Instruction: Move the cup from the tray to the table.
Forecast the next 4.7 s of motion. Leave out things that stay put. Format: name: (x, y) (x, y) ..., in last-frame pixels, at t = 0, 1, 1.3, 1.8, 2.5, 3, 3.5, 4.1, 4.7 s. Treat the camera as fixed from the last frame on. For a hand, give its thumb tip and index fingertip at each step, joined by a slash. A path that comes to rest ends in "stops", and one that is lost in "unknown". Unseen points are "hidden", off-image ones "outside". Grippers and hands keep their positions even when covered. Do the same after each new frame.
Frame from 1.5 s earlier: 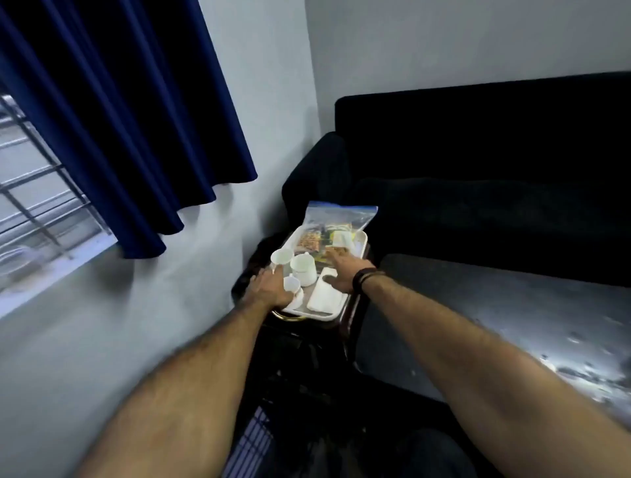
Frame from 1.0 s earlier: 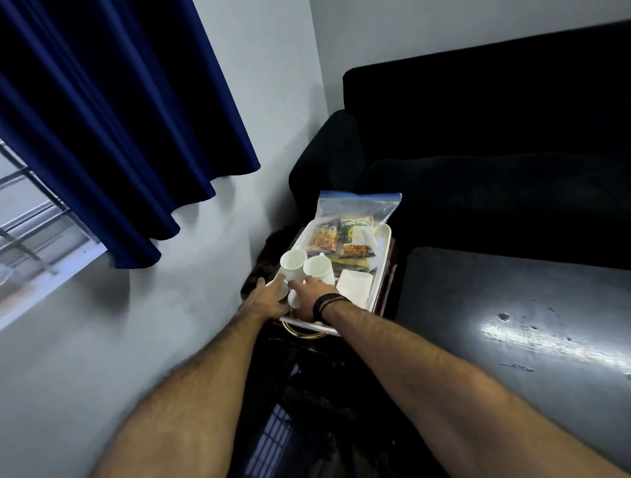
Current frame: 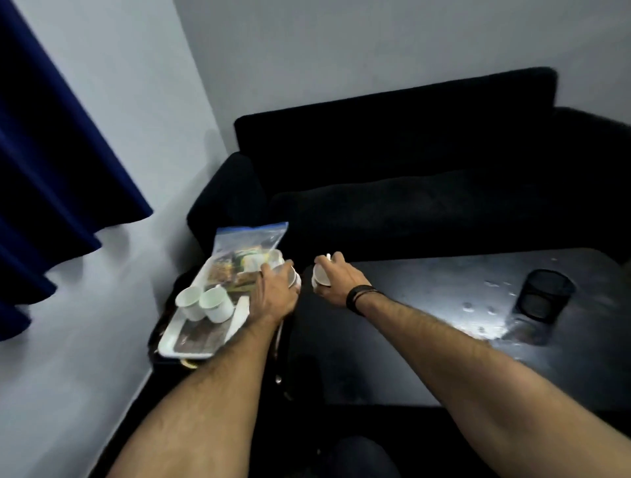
white patterned cup: (293, 279) (403, 310) (402, 310) (397, 314) stops
white patterned cup: (321, 277) (426, 309) stops
plain white mug: (191, 303) (191, 303) (191, 303) (191, 303) (193, 299) (196, 299) (233, 260) (381, 262) (394, 278)
plain white mug: (217, 304) (217, 304) (217, 304) (217, 304) (209, 303) (207, 302) (270, 253) (419, 257) (417, 276)
left hand: (298, 282)/(292, 264) (413, 318)/(396, 299) (415, 319)/(394, 298) (342, 292)/(320, 282) (199, 315)/(180, 294) (199, 309)/(196, 286) (240, 272)/(231, 243) (386, 270)/(383, 248) (401, 281)/(398, 267)
right hand: (315, 287)/(318, 263) (420, 313)/(427, 293) (421, 316)/(429, 294) (353, 295)/(360, 265) (208, 318)/(210, 288) (202, 317)/(209, 289) (266, 268)/(265, 243) (414, 263)/(414, 244) (415, 278)/(410, 265)

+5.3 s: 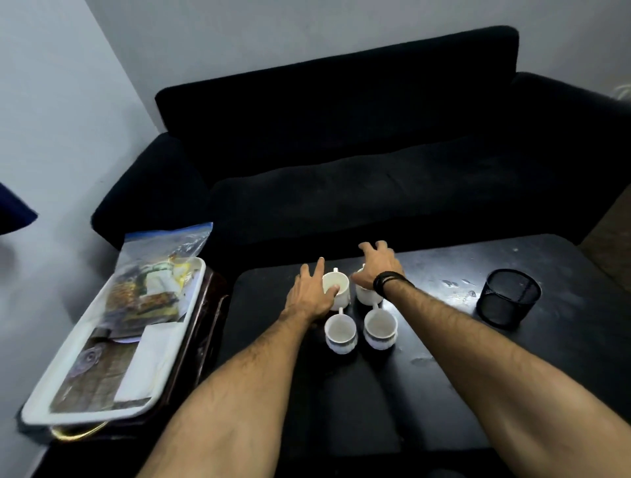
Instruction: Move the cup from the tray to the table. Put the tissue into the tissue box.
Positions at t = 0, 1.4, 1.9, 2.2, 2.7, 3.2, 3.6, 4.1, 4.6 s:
folded white tissue: (148, 362) (140, 340) (150, 313) (219, 290) (399, 254) (536, 271) (509, 282) (508, 282) (519, 275)
left hand: (336, 287)/(319, 256) (132, 353)/(134, 352) (141, 323)/(147, 326) (194, 310)/(185, 310) (345, 296)/(346, 297) (450, 327)/(442, 308) (456, 367)/(442, 321) (468, 370)/(443, 323) (385, 320)/(365, 277)
right hand: (351, 276)/(362, 247) (130, 338)/(177, 324) (176, 320)/(170, 309) (234, 298)/(235, 287) (424, 261)/(424, 252) (591, 263)/(565, 257) (539, 271)/(526, 265) (517, 268)/(521, 235) (380, 260)/(386, 224)

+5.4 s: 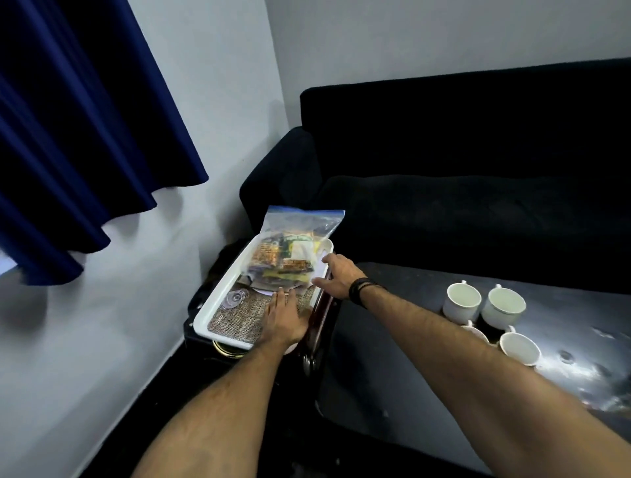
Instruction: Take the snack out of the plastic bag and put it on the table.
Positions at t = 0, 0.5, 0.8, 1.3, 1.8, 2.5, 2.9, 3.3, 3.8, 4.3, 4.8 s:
clear zip bag with blue seal: (293, 246) (293, 247) (293, 251) (332, 201) (386, 271) (393, 303) (393, 310) (393, 312) (395, 312) (393, 313) (385, 305)
left hand: (312, 304)/(290, 284) (306, 297)/(289, 286) (307, 298)/(290, 288) (306, 296)/(289, 286) (371, 258)/(361, 263) (405, 278)/(406, 284) (409, 282)/(415, 288) (414, 288)/(420, 304) (409, 291)/(406, 305) (413, 286)/(397, 303) (355, 278)/(345, 283)
right hand: (313, 280)/(324, 259) (295, 248)/(321, 253) (288, 246)/(313, 256) (341, 219)/(347, 210) (410, 298)/(406, 293) (438, 290)/(435, 281) (415, 288)/(418, 283) (419, 299)/(428, 306) (431, 295)/(430, 295) (415, 280)/(409, 275) (453, 270)/(453, 266)

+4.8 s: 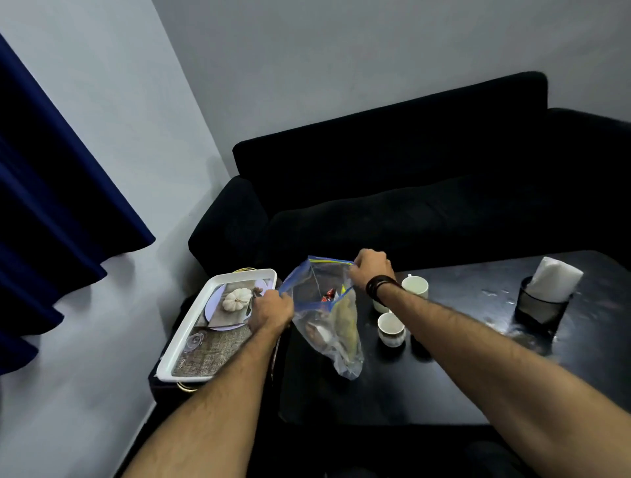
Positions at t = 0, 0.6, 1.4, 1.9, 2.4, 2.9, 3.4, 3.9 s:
clear zip bag with blue seal: (327, 313) (337, 314) (353, 314) (351, 317) (341, 308) (324, 319) (308, 312) (298, 317)
green snack packet: hidden hidden hidden hidden (315, 299) (333, 283) (331, 274) (366, 274)
orange and red snack packet: hidden hidden hidden hidden hidden (342, 272) (346, 260) (379, 258)
left hand: (282, 294)/(278, 300) (301, 308)/(294, 308) (306, 338)/(310, 351) (342, 366)/(331, 344) (331, 342)/(302, 326) (332, 352)/(288, 325) (336, 315)/(303, 296) (284, 325)/(286, 317)
right hand: (352, 271)/(355, 267) (367, 289)/(368, 267) (337, 306)/(338, 297) unknown

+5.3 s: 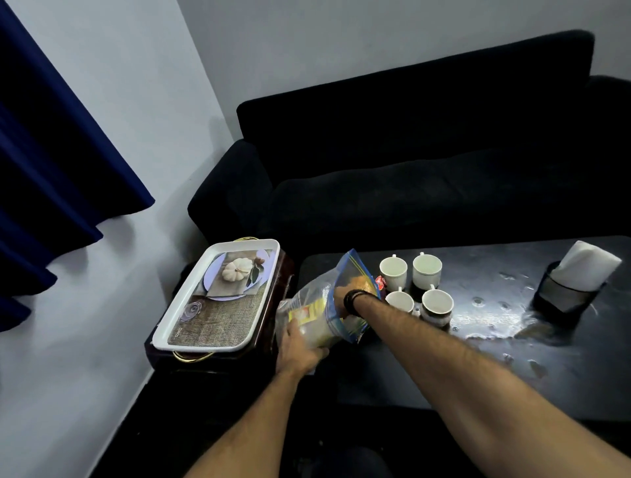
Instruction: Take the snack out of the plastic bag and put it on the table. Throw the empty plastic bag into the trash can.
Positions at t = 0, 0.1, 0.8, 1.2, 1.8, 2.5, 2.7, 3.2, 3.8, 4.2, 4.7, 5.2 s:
clear zip bag with blue seal: (323, 306) (323, 308) (317, 297) (314, 287) (267, 283) (305, 290) (302, 278) (338, 230) (340, 236) (383, 233) (512, 265) outside
yellow snack packet: (315, 320) (314, 321) (336, 272) (325, 256) (341, 281) (339, 311) stops
left hand: (329, 352)/(294, 315) (330, 359)/(295, 321) (320, 327)/(306, 337) (321, 315)/(308, 318) (281, 309)/(280, 319) (302, 320)/(295, 329) (301, 306)/(294, 313) (358, 281)/(304, 241) (366, 250)/(343, 237) (383, 240)/(373, 226) (517, 301)/(500, 239) outside
right hand: (334, 311)/(337, 303) (329, 317)/(330, 305) (357, 251)/(336, 246) (341, 238)/(329, 230) (357, 266)/(345, 258) (351, 297)/(351, 278) (329, 300)/(330, 257) (364, 240)/(363, 222) (349, 247)/(343, 250) (363, 229)/(389, 203) (496, 261)/(504, 245) outside

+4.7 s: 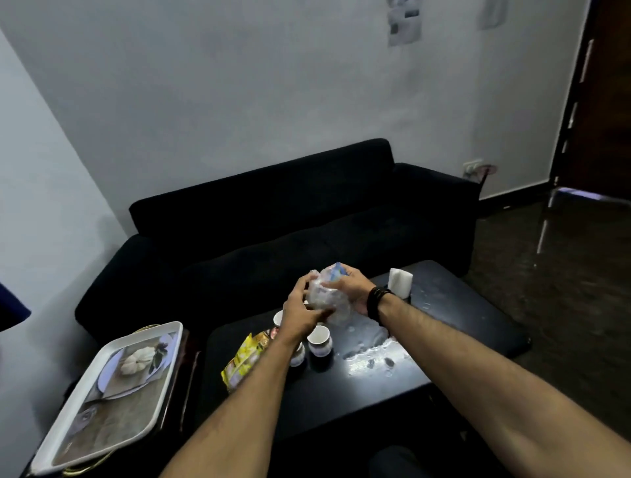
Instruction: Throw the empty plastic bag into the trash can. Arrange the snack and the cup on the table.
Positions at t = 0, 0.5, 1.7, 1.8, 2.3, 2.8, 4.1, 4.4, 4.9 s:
clear zip bag with blue seal: (328, 290) (438, 305) outside outside hidden hidden hidden hidden hidden
green snack packet: (265, 367) (265, 367) (265, 367) (265, 367) (265, 367) (265, 367) (255, 376) (257, 378) (257, 381)
yellow snack packet: (244, 360) (244, 360) (244, 360) (244, 360) (244, 360) (244, 360) (234, 367) (233, 369) (209, 381)
left hand: (335, 311)/(319, 275) (425, 337)/(404, 293) (498, 469)/(489, 437) (494, 467)/(486, 436) (502, 424)/(493, 394) (384, 363)/(376, 336) (238, 390)/(218, 376) (236, 391)/(215, 382) (213, 396)/(215, 403)
right hand: (321, 290)/(321, 279) (447, 314)/(443, 300) outside/(560, 473) outside (550, 406)/(544, 381) (424, 328)/(418, 310) (259, 388)/(264, 364) (259, 391)/(265, 366) (262, 397)/(269, 369)

